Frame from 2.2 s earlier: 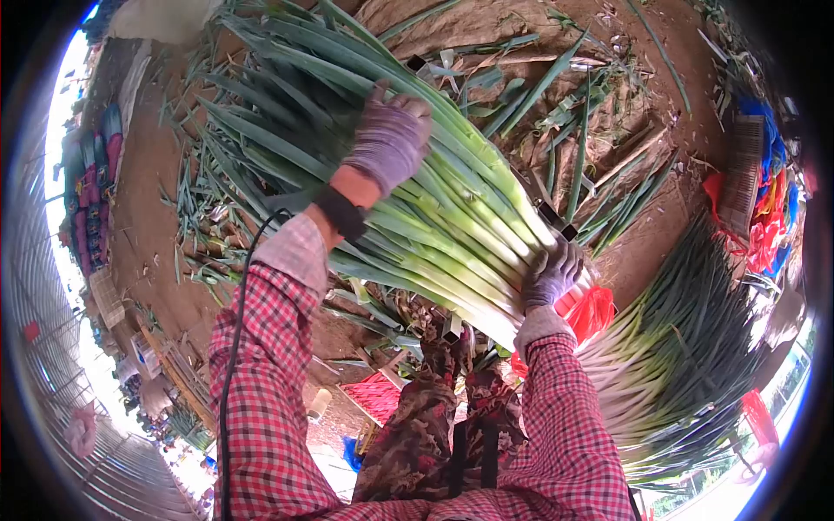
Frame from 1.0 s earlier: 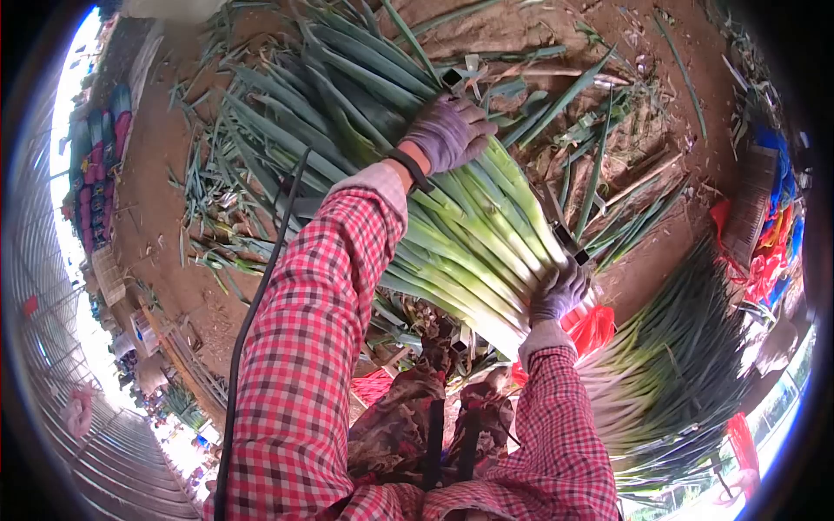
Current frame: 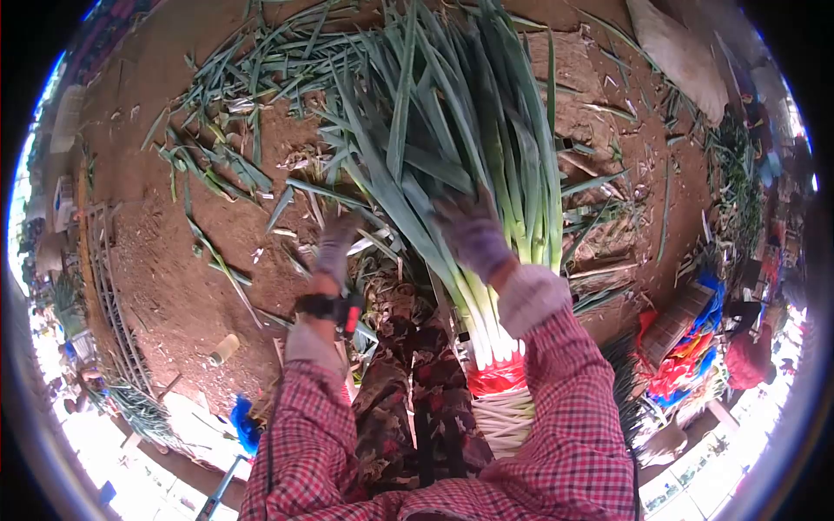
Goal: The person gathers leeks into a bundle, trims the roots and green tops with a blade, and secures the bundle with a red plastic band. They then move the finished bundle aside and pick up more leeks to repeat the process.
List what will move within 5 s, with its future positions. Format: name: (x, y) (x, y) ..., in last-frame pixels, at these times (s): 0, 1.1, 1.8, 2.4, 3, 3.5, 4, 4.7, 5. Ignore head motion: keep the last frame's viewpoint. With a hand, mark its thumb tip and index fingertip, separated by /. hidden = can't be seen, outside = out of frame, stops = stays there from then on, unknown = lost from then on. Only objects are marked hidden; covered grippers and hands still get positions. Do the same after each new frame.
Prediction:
bundle of leeks with red band: (476, 176) (471, 176) (475, 178) (483, 190) (485, 198) (490, 203) (487, 192) (482, 184) (482, 170)
left hand: (347, 220)/(337, 202) (420, 197)/(390, 184) (428, 200)/(391, 188) (425, 195)/(383, 185) (418, 193)/(391, 181) (449, 192)/(423, 170) (449, 180)/(410, 149) (433, 156)/(416, 156) (429, 157)/(428, 165)
right hand: (449, 232)/(431, 216) (443, 189)/(473, 158) (451, 187)/(474, 157) (458, 183)/(476, 159) (459, 184)/(479, 160) (468, 182)/(483, 161) (466, 187)/(482, 162) (453, 185)/(476, 156) (446, 185)/(470, 153)

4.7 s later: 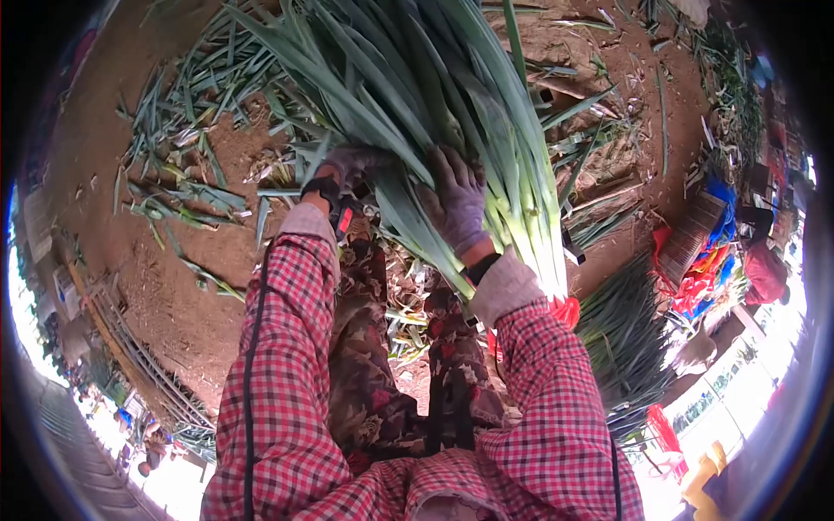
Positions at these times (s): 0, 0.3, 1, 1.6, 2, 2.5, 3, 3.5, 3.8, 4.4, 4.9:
bundle of leeks with red band: (456, 150) (453, 133) (419, 132) (428, 125) (409, 98) stops
left hand: (388, 150)/(371, 149) (384, 151)/(387, 154) (347, 178)/(341, 171) (180, 359)/(180, 354) (156, 326)/(160, 324) (161, 274)/(166, 265) (227, 300)/(232, 298) (215, 289)/(219, 285) (152, 280)/(158, 269) unknown
right hand: (417, 188)/(435, 146) (409, 186)/(427, 142) (331, 111)/(339, 63) (335, 111)/(361, 51) (334, 256)/(341, 238) (277, 198)/(289, 186) (317, 120)/(321, 122) (206, 145)/(207, 150) (95, 213)/(99, 216) (44, 297)/(49, 277) (27, 308)/(37, 297)

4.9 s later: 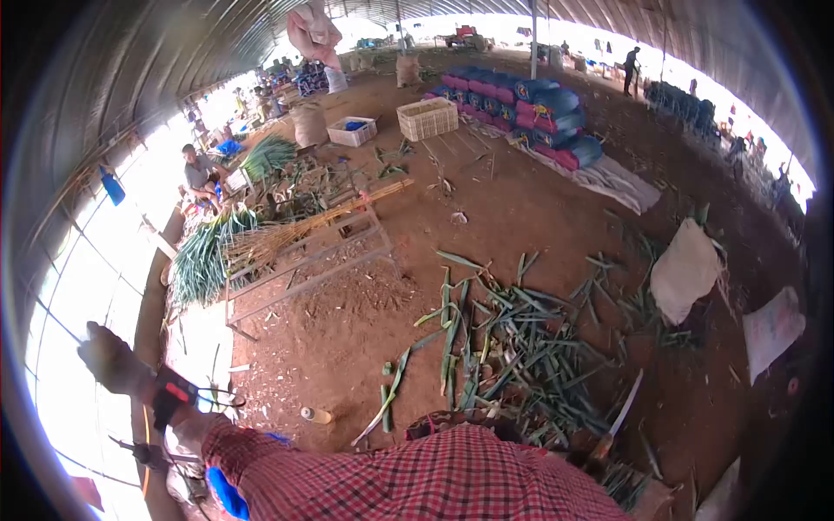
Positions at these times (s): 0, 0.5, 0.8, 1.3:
long knife with orange handle: (616, 421) (591, 343) (618, 375) outside
left hand: (98, 332)/(96, 319) (499, 258)/(502, 253) (559, 359)/(566, 365) (547, 378)/(552, 383)
right hand: (552, 410)/(546, 408) (579, 396)/(567, 396) (579, 416)/(570, 404) (505, 499)/(515, 496)

